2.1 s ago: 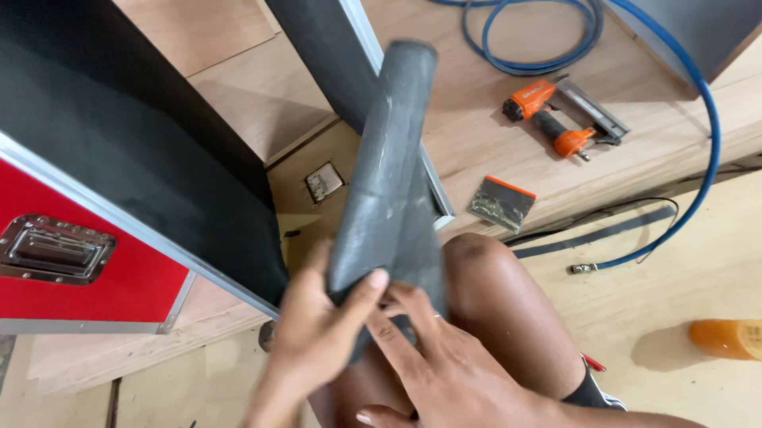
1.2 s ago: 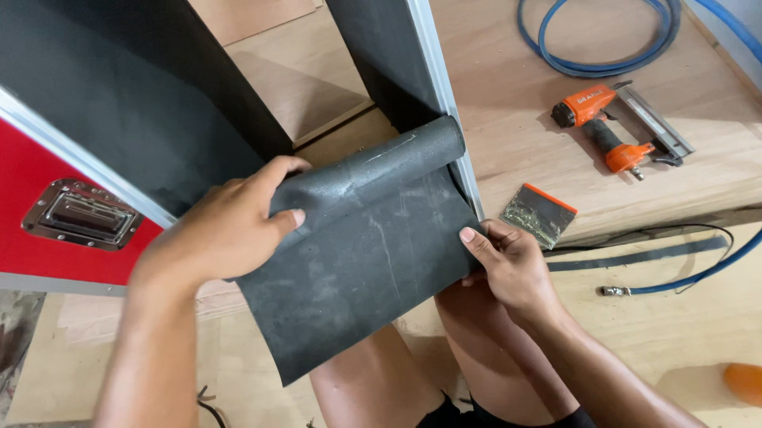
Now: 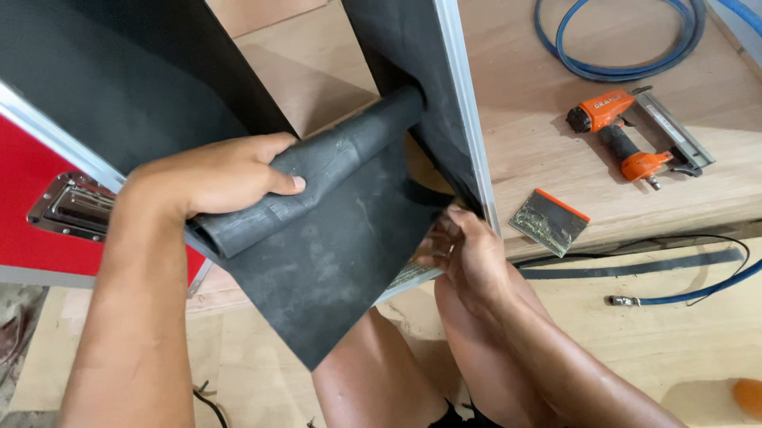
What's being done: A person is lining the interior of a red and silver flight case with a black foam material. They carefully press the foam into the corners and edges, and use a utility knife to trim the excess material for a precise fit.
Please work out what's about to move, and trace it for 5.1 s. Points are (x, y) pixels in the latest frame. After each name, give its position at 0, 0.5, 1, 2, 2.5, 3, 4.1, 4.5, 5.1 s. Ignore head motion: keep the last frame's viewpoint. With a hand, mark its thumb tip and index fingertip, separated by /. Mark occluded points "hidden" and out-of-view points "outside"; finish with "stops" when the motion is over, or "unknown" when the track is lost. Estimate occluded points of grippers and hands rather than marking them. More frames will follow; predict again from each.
black foam sheet: (324, 226) (353, 222) (360, 217) (373, 216) (361, 215) (356, 218) (374, 223) (375, 222) (363, 224)
left hand: (297, 182)/(306, 173) (331, 177)/(316, 151) (379, 182)/(346, 153) (385, 173)/(352, 161) (375, 158)/(337, 145) (368, 158)/(331, 153) (381, 165)/(355, 158) (392, 174)/(368, 136) (486, 284)/(452, 209)
right hand: (453, 205)/(435, 214) (464, 230)/(460, 247) (478, 232)/(471, 257) (480, 241)/(466, 259) (478, 236)/(464, 256) (472, 234)/(475, 265) (486, 236)/(477, 262) (492, 235)/(489, 257) (494, 245)/(494, 259)

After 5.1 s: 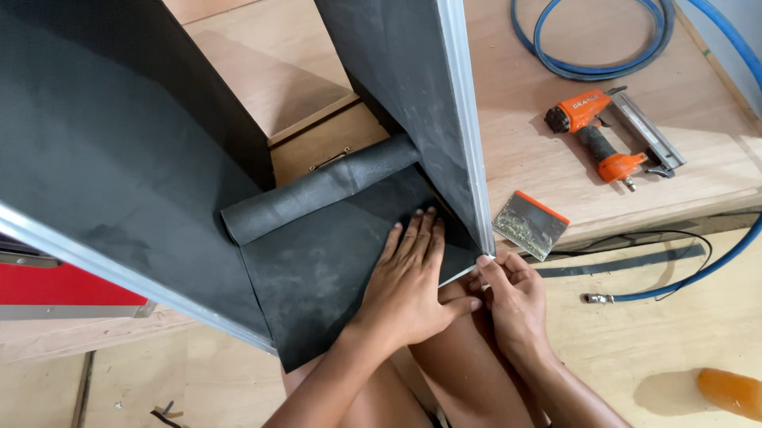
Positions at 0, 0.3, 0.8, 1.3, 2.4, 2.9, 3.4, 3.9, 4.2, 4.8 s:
black foam sheet: (342, 238) (340, 237) (341, 240) (342, 239) (344, 239) (351, 240) (346, 234) (361, 229) stops
left hand: (476, 301)/(439, 221) (453, 276)/(446, 251) (453, 254)/(453, 262) (464, 264)/(468, 255) (449, 278)/(414, 231) (390, 193)/(351, 139) (383, 168)/(358, 165) (383, 158)/(358, 162) (407, 177)/(382, 150) (443, 272)/(422, 225)
right hand: (483, 257)/(483, 272) (493, 264)/(480, 275) (489, 265)/(477, 270) (487, 259)/(479, 271) (484, 261)/(478, 282) (483, 260)/(476, 282) (484, 264)/(478, 286) (491, 253)/(490, 286) (496, 247)/(489, 276) (492, 237)/(484, 250)

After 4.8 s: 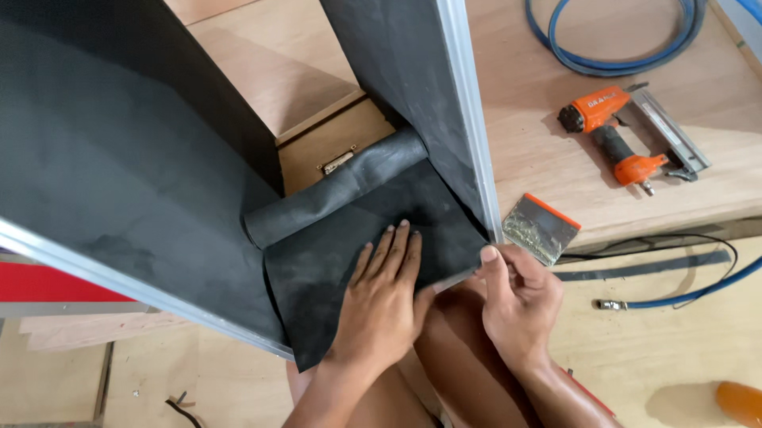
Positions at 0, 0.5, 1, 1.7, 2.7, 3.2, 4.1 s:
black foam sheet: (357, 238) (354, 242) (352, 244) (347, 241) (344, 236) (347, 238) (331, 254)
left hand: (438, 288)/(419, 238) (433, 286)/(434, 240) (417, 276)/(440, 237) (428, 274)/(447, 228) (446, 281)/(449, 268) (435, 286)/(463, 265) (268, 379)/(270, 371)
right hand: (489, 255)/(481, 267) (492, 255)/(484, 274) (479, 268)/(484, 301) (478, 265)/(480, 297) (476, 267)/(476, 298) (477, 271)/(483, 301) (357, 343)/(337, 326)

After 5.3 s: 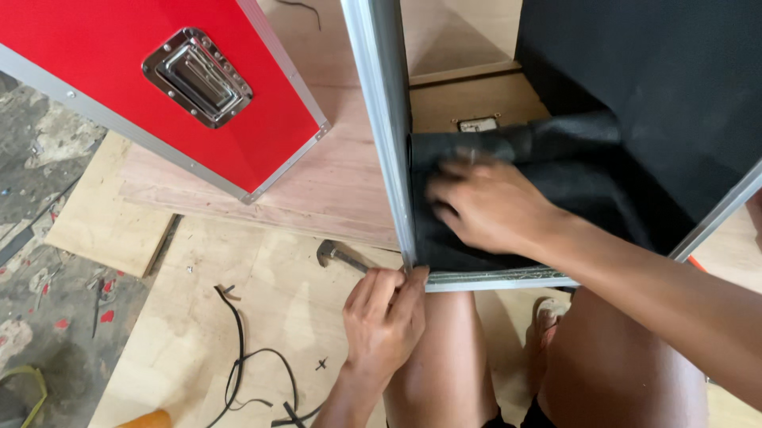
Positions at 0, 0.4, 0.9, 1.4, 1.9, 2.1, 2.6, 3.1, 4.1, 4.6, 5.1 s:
black foam sheet: (524, 200) (519, 195) (521, 196) (513, 200) (509, 197) (511, 200) (523, 201) stops
left hand: (411, 270)/(424, 272) (412, 266)/(416, 279) (413, 278)/(420, 284) (411, 285)/(412, 289) (406, 286)/(408, 293) (404, 288)/(406, 306) (416, 285)/(420, 284) (518, 282)/(528, 245) (483, 281)/(513, 269) (461, 293)/(492, 264) (469, 280)/(479, 240)
right hand: (442, 222)/(432, 198) (429, 161)/(422, 135) (430, 164)/(427, 149) (437, 264)/(437, 220) (430, 333)/(425, 249) (425, 319)/(411, 248) (490, 335)/(464, 269) (598, 293)/(556, 257) (565, 309)/(563, 256) (567, 309)/(567, 257) (568, 318)/(569, 260)

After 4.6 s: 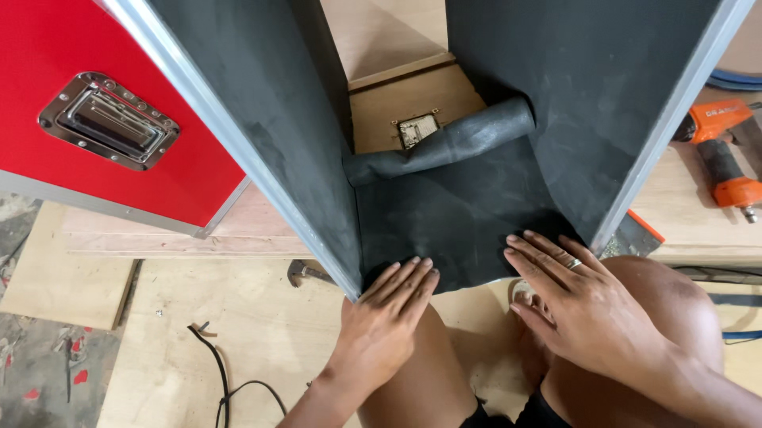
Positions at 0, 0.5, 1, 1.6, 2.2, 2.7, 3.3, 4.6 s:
black foam sheet: (452, 202) (455, 202) (460, 204) (456, 204) (460, 200) (459, 203) (460, 202) (473, 202)
left hand: (411, 306)/(436, 272) (419, 289)/(423, 248) (458, 295)/(479, 254) (560, 261)/(575, 240) (564, 272)/(584, 244) (560, 270)/(588, 249) (492, 325)/(492, 252) (472, 333)/(420, 281)
right hand: (516, 305)/(508, 253) (519, 314)/(510, 257) (560, 293)/(551, 269) (640, 188)/(647, 181) (638, 191)/(645, 182) (637, 191)/(645, 175) (631, 198)/(634, 183) (628, 208)/(643, 182)

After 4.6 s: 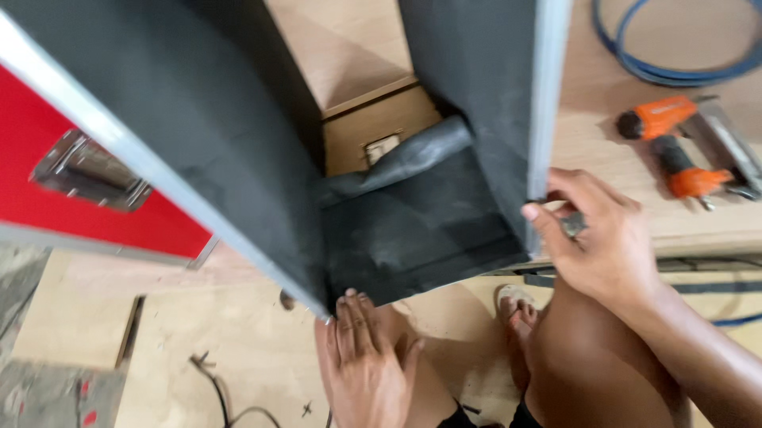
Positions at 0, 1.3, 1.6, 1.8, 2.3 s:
black foam sheet: (411, 218) (438, 220) (395, 225) (383, 229) (371, 230)
red utility knife: hidden hidden (485, 255) (390, 287) (375, 296)
left hand: (424, 340)/(367, 296) (398, 347)/(387, 313) (331, 340)/(333, 346) (335, 335)/(338, 330) (324, 332)/(335, 337)

